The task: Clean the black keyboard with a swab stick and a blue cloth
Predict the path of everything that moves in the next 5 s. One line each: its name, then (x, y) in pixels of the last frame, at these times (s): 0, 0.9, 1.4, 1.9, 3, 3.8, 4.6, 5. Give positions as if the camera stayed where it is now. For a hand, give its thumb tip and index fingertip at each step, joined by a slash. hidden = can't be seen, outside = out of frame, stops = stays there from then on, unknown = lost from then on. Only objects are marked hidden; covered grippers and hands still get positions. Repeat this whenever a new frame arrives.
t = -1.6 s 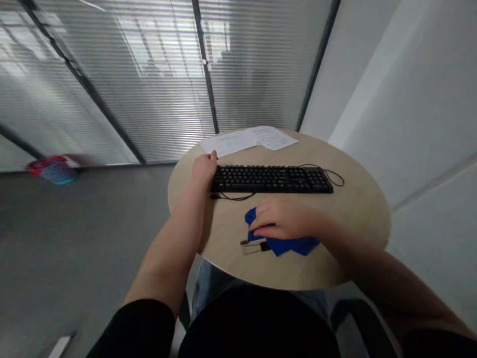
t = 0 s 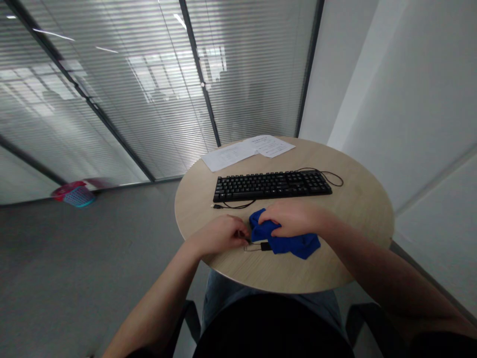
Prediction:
blue cloth: (285, 239) (292, 225) (288, 222) stops
thin white swab stick with brush tip: (258, 242) (247, 218) (263, 196) (277, 174) (303, 179) (307, 177) (315, 175) (307, 181)
left hand: (246, 243)/(250, 243) (218, 214)/(220, 220) (236, 193)/(238, 198) (208, 168)/(211, 170) (208, 174)/(209, 168) (211, 174)/(213, 171) (215, 175)/(216, 173) (217, 175)/(218, 174)
right hand: (274, 234)/(262, 227) (281, 213)/(273, 210) (265, 189)/(259, 201) (280, 178)/(273, 178) (305, 181)/(300, 178) (312, 178)/(306, 177) (316, 177)/(311, 175) (310, 185)/(304, 181)

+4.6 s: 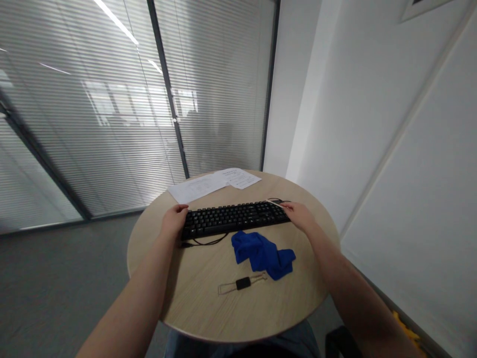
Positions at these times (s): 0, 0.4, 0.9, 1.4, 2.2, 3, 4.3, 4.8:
thin white swab stick with brush tip: (282, 206) (277, 211) (272, 212) (273, 212) (274, 214) (282, 228) (275, 210) (261, 214)
left hand: (186, 210)/(187, 208) (188, 210)/(189, 209) (189, 211)/(190, 209) (189, 211)/(189, 207) (204, 213)/(202, 208) stops
right hand: (283, 207)/(279, 206) (279, 215)/(274, 212) (275, 218)/(269, 213) (276, 218)/(270, 213) (279, 223)/(268, 211) (293, 244)/(283, 229) (278, 213)/(268, 210) (264, 219)/(256, 214)

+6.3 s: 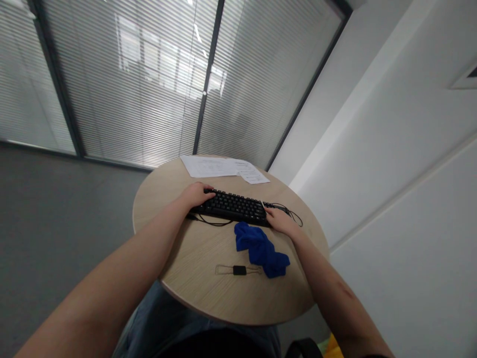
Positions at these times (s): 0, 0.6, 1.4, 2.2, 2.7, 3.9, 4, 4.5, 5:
thin white swab stick with brush tip: (266, 210) (268, 200) (266, 210) (265, 209) (267, 208) (216, 191) (216, 192) (240, 195) (272, 204)
left hand: (214, 194)/(212, 189) (196, 183)/(197, 184) (196, 189)/(197, 189) (199, 194)/(199, 191) (199, 192)/(197, 189) (200, 198)/(190, 205) stops
right hand: (266, 215)/(259, 212) (274, 208)/(267, 204) (275, 214)/(267, 210) (271, 211)/(269, 207) (272, 210)/(270, 206) (215, 188)/(221, 195) (216, 188)/(223, 195) (242, 194)/(247, 199) (271, 202)/(278, 207)

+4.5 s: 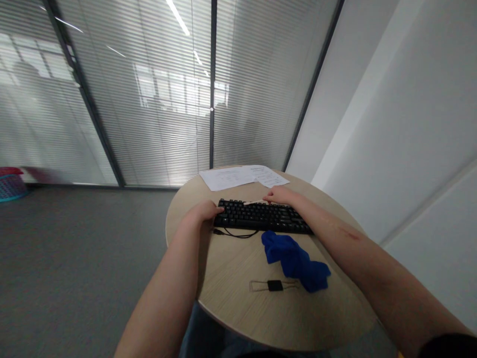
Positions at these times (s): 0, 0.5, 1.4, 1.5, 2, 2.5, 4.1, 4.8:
thin white swab stick with brush tip: (262, 201) (297, 206) (286, 188) (263, 195) (237, 199) (267, 201) (237, 193) (253, 194)
right hand: (263, 199)/(269, 204) (295, 203)/(305, 207) (290, 188)/(293, 193) (267, 192)/(271, 198) (239, 197)/(243, 201) (271, 200)/(274, 204) (238, 189)/(245, 196) (251, 192)/(258, 197)

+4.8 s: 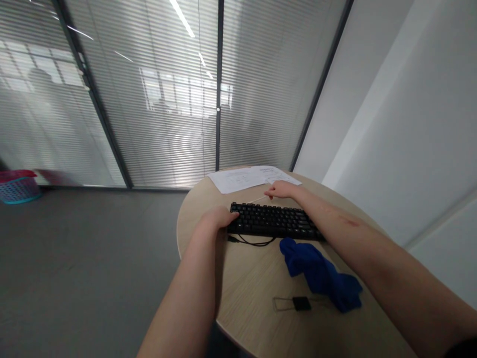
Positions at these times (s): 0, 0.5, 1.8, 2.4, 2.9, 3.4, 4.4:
thin white swab stick with brush tip: (265, 196) (288, 199) (356, 210) (354, 210) (342, 202) (354, 217) (346, 222)
left hand: (239, 213)/(229, 219) (238, 212)/(228, 223) (228, 189)/(229, 203) (231, 190)/(228, 195) (238, 196)/(235, 197) stops
right hand: (264, 194)/(271, 200) (287, 196)/(293, 201) (368, 211)/(359, 210) (360, 217)/(351, 214) (345, 208)/(339, 211) (360, 221)/(348, 218) (345, 224)/(335, 217)

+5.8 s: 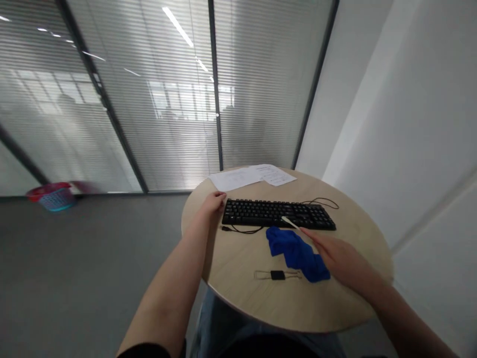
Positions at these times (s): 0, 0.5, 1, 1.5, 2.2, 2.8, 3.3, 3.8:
thin white swab stick with brush tip: (300, 230) (239, 228) (246, 228) (264, 230) (289, 230) (316, 235) (344, 238) (363, 236)
left hand: (229, 195)/(227, 197) (230, 203)/(232, 198) (232, 205)/(233, 201) (232, 205)/(233, 201) (232, 204)/(233, 200) stops
right hand: (314, 243)/(301, 230) (244, 231)/(235, 227) (252, 231)/(243, 229) (269, 233)/(259, 230) (298, 234)/(284, 229) (325, 241)/(310, 232) (351, 244)/(339, 236) (368, 241)/(358, 229)

